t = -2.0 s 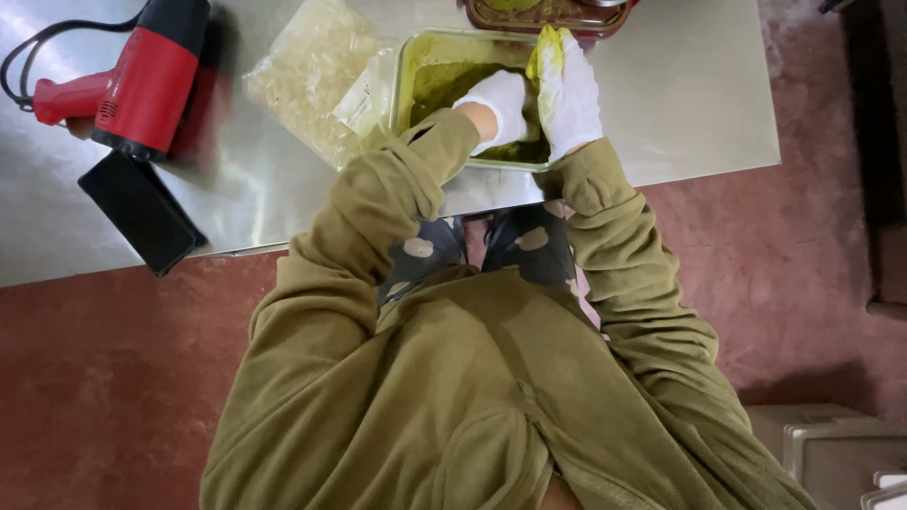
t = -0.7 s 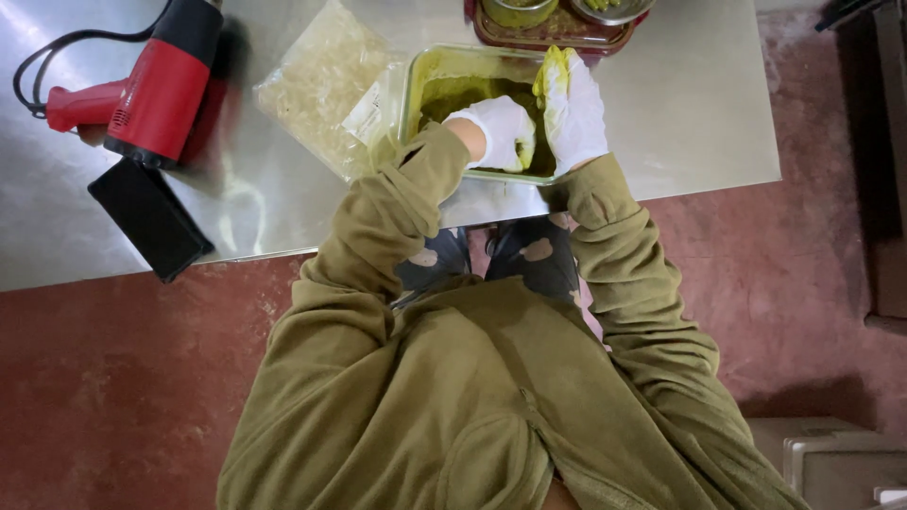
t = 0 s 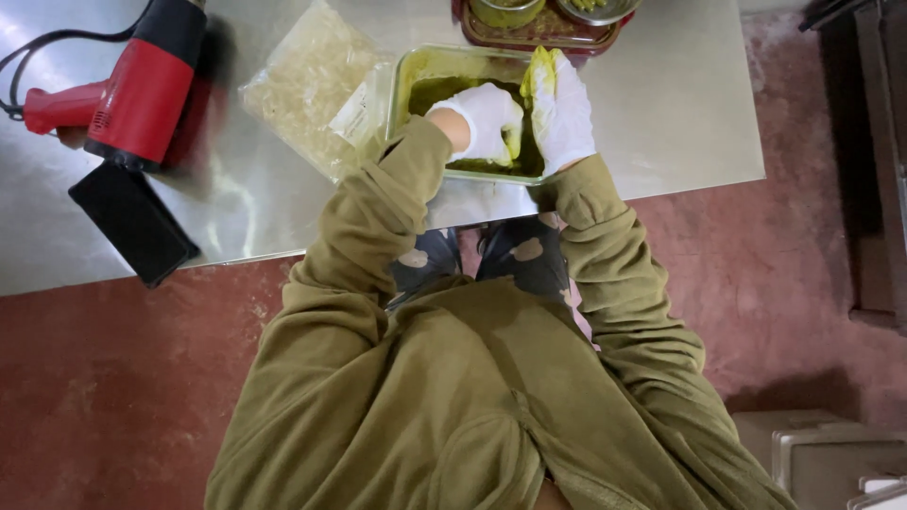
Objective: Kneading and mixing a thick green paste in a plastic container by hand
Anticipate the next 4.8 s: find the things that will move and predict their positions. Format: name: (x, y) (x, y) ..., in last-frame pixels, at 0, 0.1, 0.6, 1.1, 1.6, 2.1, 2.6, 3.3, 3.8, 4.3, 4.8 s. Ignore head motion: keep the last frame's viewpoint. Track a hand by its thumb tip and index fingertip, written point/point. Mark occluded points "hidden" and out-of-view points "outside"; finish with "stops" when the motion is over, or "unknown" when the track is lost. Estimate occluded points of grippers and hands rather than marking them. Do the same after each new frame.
left hand: (500, 159)/(512, 159) (515, 155)/(497, 155) (530, 154)/(521, 148) (480, 136)/(487, 137) (526, 161)/(523, 142) (510, 147)/(517, 130) (484, 108)/(482, 91) (490, 110)/(487, 94) (493, 102)/(488, 89) (501, 92)/(497, 79) (500, 92)/(492, 79)
right hand: (541, 63)/(537, 65) (540, 58)/(532, 66) (543, 61)/(533, 78) (537, 69)/(550, 50) (540, 62)/(529, 73) (544, 64)/(531, 69) (511, 94)/(512, 107) (508, 91)/(500, 87) (510, 92)/(503, 88) (519, 82)/(516, 85) (514, 87)/(513, 79)

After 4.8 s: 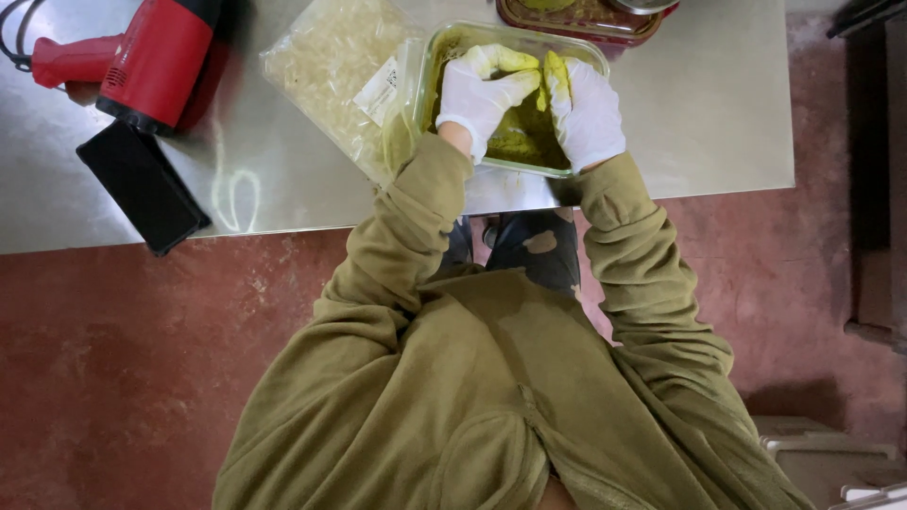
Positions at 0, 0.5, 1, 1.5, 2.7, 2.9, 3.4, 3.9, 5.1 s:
left hand: (538, 78)/(532, 63) (541, 80)/(532, 69) (541, 88)/(545, 65) (534, 88)/(540, 77) (544, 82)/(545, 70) (540, 83)/(544, 69) (538, 92)/(544, 76) (537, 75)/(540, 54) (524, 90)/(531, 73)
right hand: (554, 74)/(551, 65) (555, 73)/(551, 70) (567, 65)/(558, 59) (565, 67)/(554, 78) (570, 65)/(556, 71) (567, 67)/(554, 66) (563, 77)/(556, 64) (555, 79)/(559, 63) (540, 99)/(556, 106)

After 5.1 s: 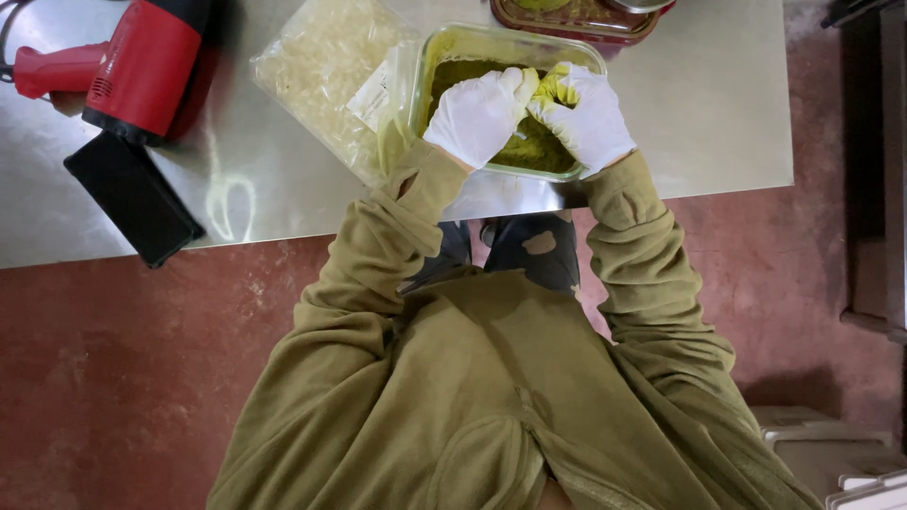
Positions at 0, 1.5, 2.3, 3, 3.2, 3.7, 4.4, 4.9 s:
left hand: (518, 94)/(525, 77) (512, 94)/(534, 53) (519, 104)/(540, 62) (509, 93)/(533, 66) (513, 100)/(539, 47) (520, 84)/(527, 29) (365, 66)/(361, 85) (413, 153)/(398, 141)
right hand: (534, 103)/(551, 110) (537, 92)/(544, 93) (530, 96)/(548, 106) (528, 98)/(550, 110) (529, 94)/(541, 100) outside (516, 89)/(508, 85) (564, 53)/(518, 69)

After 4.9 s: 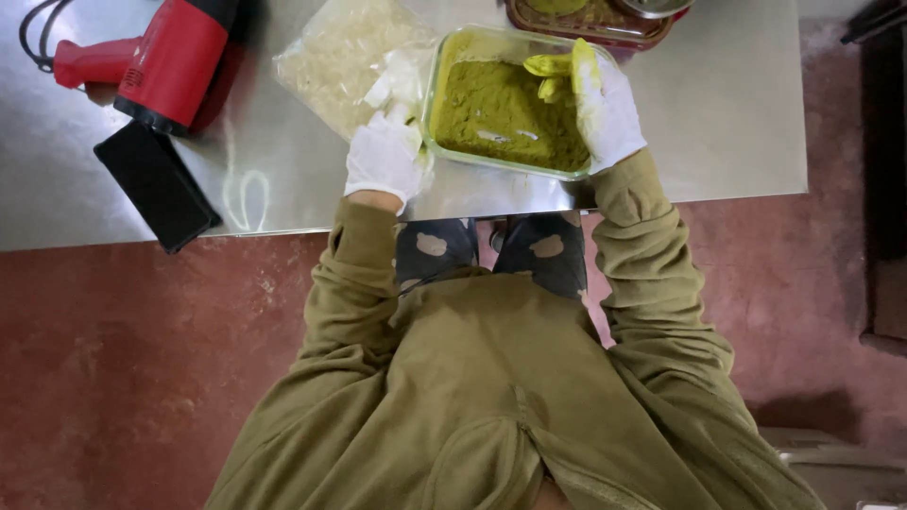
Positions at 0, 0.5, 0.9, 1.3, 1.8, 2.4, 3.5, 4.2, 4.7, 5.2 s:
left hand: (427, 148)/(413, 136) (421, 144)/(413, 135) (425, 148)/(418, 141) (406, 114)/(405, 108) (536, 98)/(537, 79) (549, 98)/(545, 76) (520, 120)/(531, 110) (555, 74)/(564, 43) (541, 81)/(552, 54) (515, 80)/(522, 63)
right hand: (577, 46)/(532, 64) (580, 48)/(534, 64) (569, 56)/(532, 67) (556, 65)/(528, 83) (546, 87)/(548, 91) (557, 86)/(560, 73) (610, 38)/(584, 68) (586, 48)/(571, 46) (557, 70)/(545, 63) (529, 94)/(531, 94)

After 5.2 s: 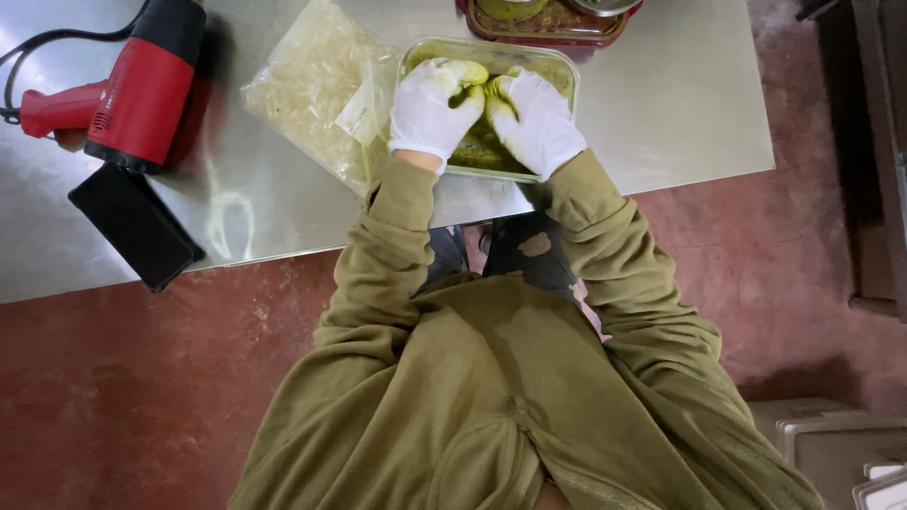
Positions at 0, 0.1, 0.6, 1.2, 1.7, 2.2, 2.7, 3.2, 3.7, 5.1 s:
left hand: (476, 89)/(482, 72) (464, 88)/(472, 76) (455, 89)/(462, 72) (452, 89)/(461, 71) (456, 91)/(462, 73) (467, 120)/(476, 117) (501, 155)/(520, 163) (532, 156)/(545, 159) (517, 132)/(517, 134) (527, 145)/(531, 141)
right hand: (492, 101)/(495, 101) (485, 111)/(509, 105) (483, 132)/(516, 127) (510, 77)/(528, 85) (504, 107)/(507, 98) (516, 121)/(511, 112) (510, 110)/(523, 95) (513, 93)/(523, 78) (512, 92)/(522, 76) (521, 76)/(544, 62)

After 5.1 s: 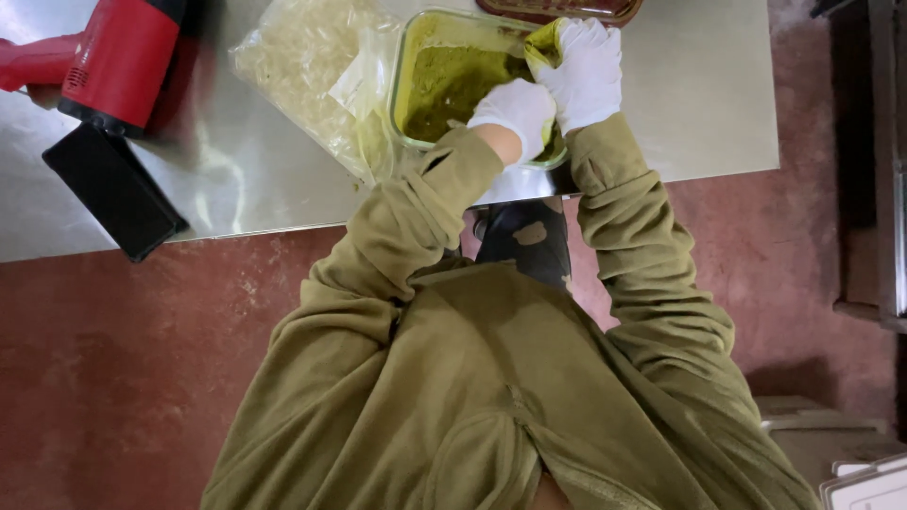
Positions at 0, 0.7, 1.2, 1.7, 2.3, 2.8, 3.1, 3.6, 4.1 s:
left hand: (530, 130)/(535, 126) (532, 125)/(533, 123) (531, 131)/(534, 133) (507, 93)/(505, 75) (481, 69)/(474, 51) (484, 71)/(474, 54) (485, 74)/(475, 54) (486, 76)/(480, 59) (491, 77)/(485, 60)
right hand: (528, 56)/(553, 42) (531, 57)/(559, 32) (522, 56)/(566, 29) (531, 53)/(535, 42) (497, 75)/(510, 56) (498, 79)/(506, 60) (495, 79)/(503, 61) (498, 79)/(504, 61) (501, 74)/(508, 60)

